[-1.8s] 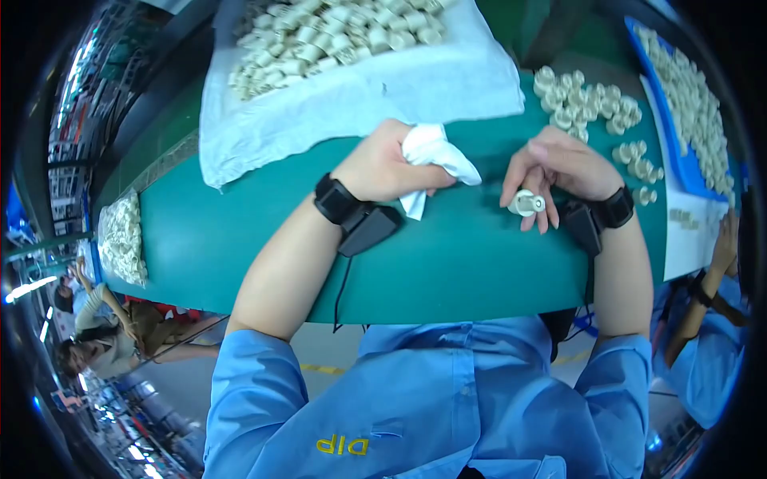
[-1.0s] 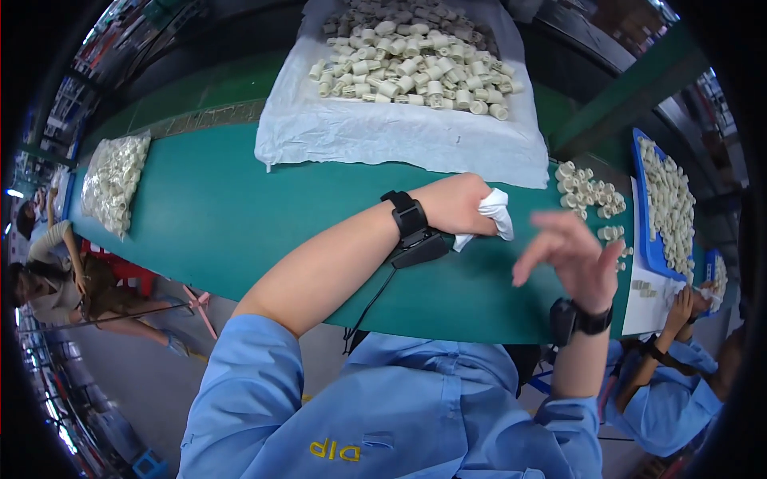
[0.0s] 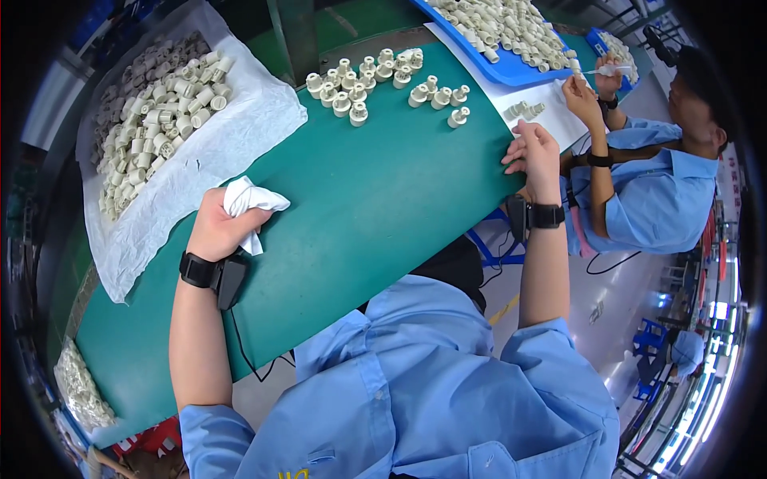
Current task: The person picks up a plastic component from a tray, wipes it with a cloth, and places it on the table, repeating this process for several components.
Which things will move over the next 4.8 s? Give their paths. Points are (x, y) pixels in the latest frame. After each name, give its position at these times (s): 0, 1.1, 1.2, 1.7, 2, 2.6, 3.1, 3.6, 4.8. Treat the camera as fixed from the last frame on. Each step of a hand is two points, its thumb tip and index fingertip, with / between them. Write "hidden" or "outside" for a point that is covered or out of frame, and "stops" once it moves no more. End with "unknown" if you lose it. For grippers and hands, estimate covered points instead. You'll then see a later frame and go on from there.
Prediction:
cream plastic socket: (513, 113) (513, 113) (514, 112) (506, 111) (480, 110) (476, 115) stops
cream plastic socket: hidden hidden hidden hidden (539, 112) (539, 112) (539, 112) (528, 112) (494, 104)
right hand: (526, 120)/(513, 133) (519, 100)/(512, 130) (519, 97)/(512, 126) (503, 96)/(508, 119) (483, 91)/(487, 119) (541, 93)/(536, 123) (540, 100)/(538, 133) (535, 103)/(540, 128) (506, 91)/(504, 114)

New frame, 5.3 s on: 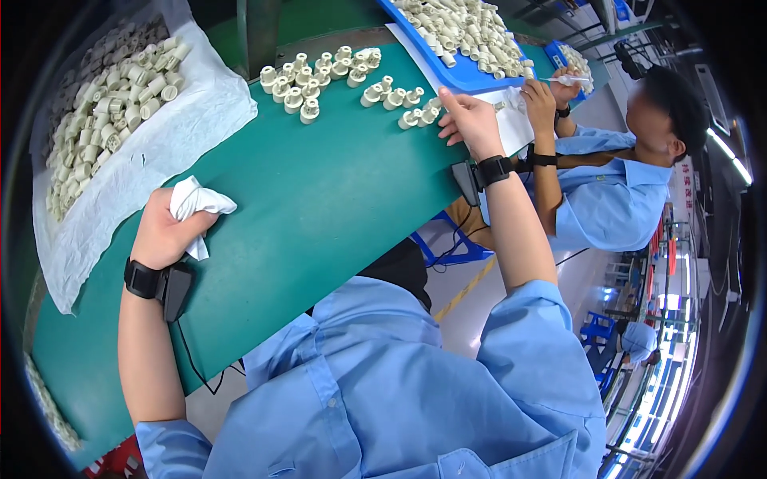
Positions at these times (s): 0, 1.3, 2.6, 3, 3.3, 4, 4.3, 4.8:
cream plastic socket: hidden (461, 115) (451, 113) (444, 110) stops
cream plastic socket: hidden hidden hidden (489, 106) (489, 106) (464, 124) stops
right hand: (446, 90)/(445, 109) (475, 100)/(461, 111) (465, 99)/(450, 117) (475, 109)/(462, 123) (505, 109)/(491, 121) (478, 105)/(452, 120) (477, 108)/(454, 121) (475, 113)/(460, 123)

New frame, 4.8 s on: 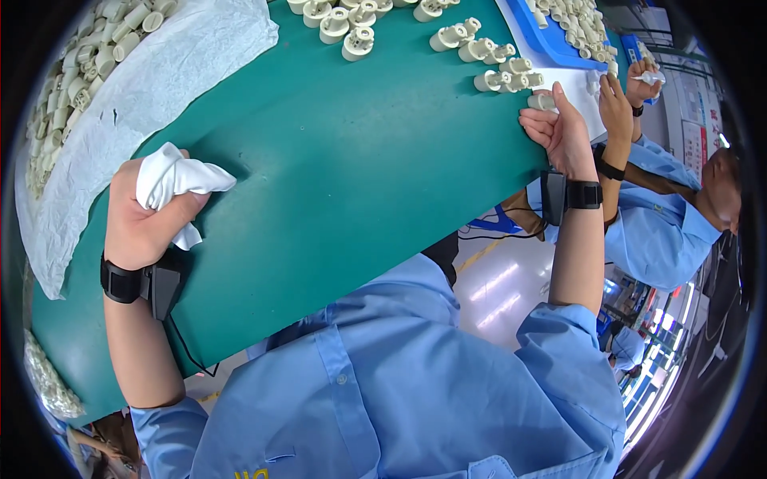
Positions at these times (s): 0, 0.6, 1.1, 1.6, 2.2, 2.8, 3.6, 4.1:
white cloth: (176, 178) (180, 173) (180, 164) (174, 151) (179, 149) (171, 145) (176, 155) (180, 167)
left hand: (197, 197)/(196, 176) (199, 190)/(203, 176) (201, 181)/(203, 173) (195, 165)/(195, 160) (198, 162)/(196, 161) (194, 157)/(195, 153) (203, 168)/(202, 165) (199, 167)/(199, 163)
right hand: (557, 89)/(535, 93) (555, 88)/(531, 95) (552, 84)/(530, 93) (460, 225)/(468, 211) (440, 222)/(448, 206) (420, 205)/(431, 198) (441, 203)/(428, 200) (451, 199)/(433, 200)

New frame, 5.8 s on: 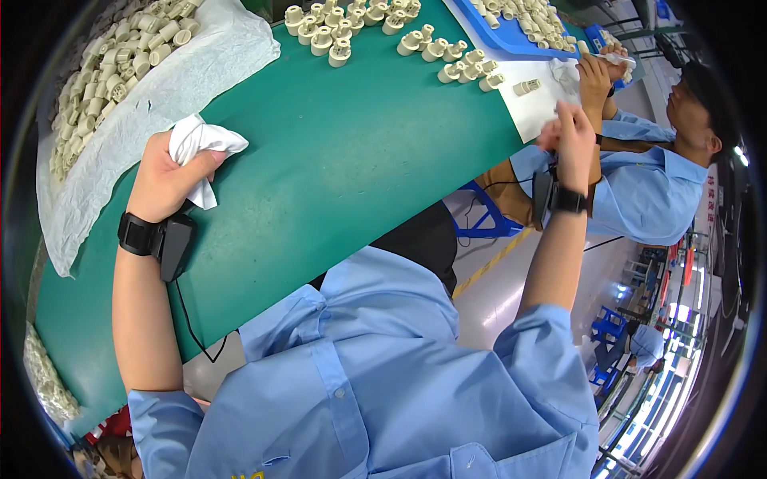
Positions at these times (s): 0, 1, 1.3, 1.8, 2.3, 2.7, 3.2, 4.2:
cream plastic socket: (526, 87) (527, 89) (528, 89) (527, 89) (513, 98) (498, 95) (481, 97) (483, 89)
right hand: (560, 103)/(553, 110) (539, 74)/(526, 88) (536, 76)/(523, 90) (537, 76)/(521, 88) (524, 87)/(510, 97) (507, 82)/(502, 92) (486, 87)/(494, 95) (661, 138)/(675, 74)

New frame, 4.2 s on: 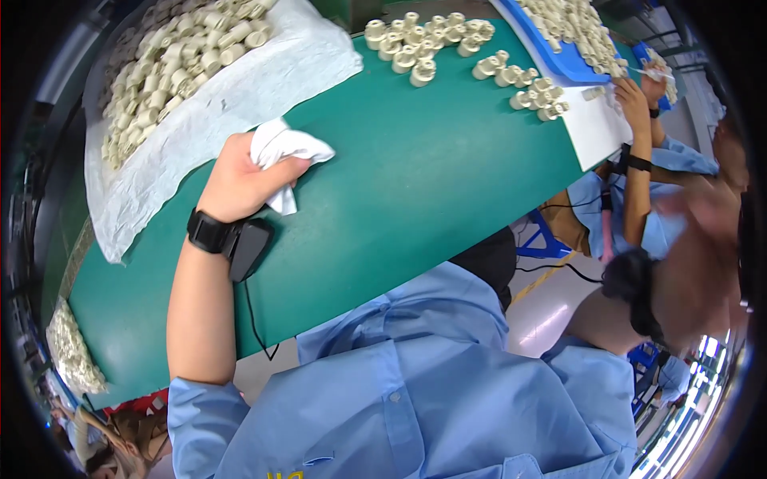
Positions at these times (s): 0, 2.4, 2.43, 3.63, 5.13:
cream plastic socket: (592, 93) (592, 93) (592, 93) (574, 130) (565, 120)
right hand: (706, 195)/(722, 136) (609, 89)/(592, 96) (608, 93)/(588, 99) (585, 119)/(564, 131) (598, 103)/(572, 108)

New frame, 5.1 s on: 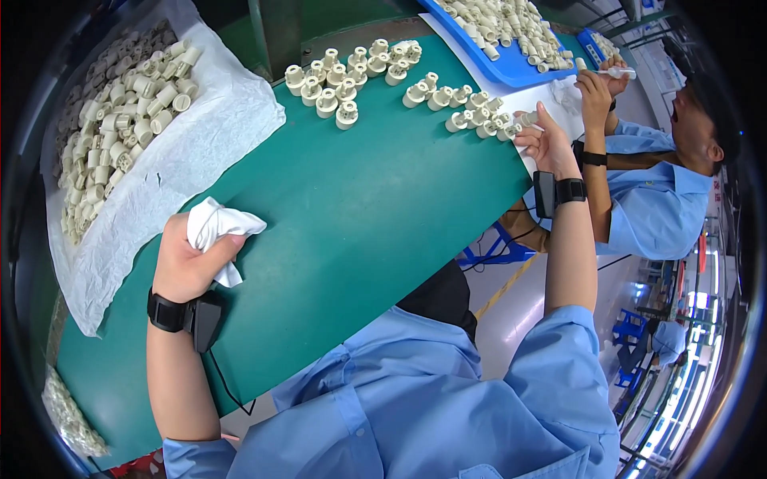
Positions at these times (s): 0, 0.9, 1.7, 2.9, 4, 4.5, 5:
cream plastic socket: (525, 119) (521, 123) (519, 122) (508, 114) stops
cream plastic socket: hidden (583, 63) (583, 63) (583, 63) (526, 115) stops
right hand: (541, 105)/(514, 115) (533, 108)/(514, 116) (531, 107)/(517, 118) (520, 107)/(513, 118) (538, 104)/(521, 116) stops

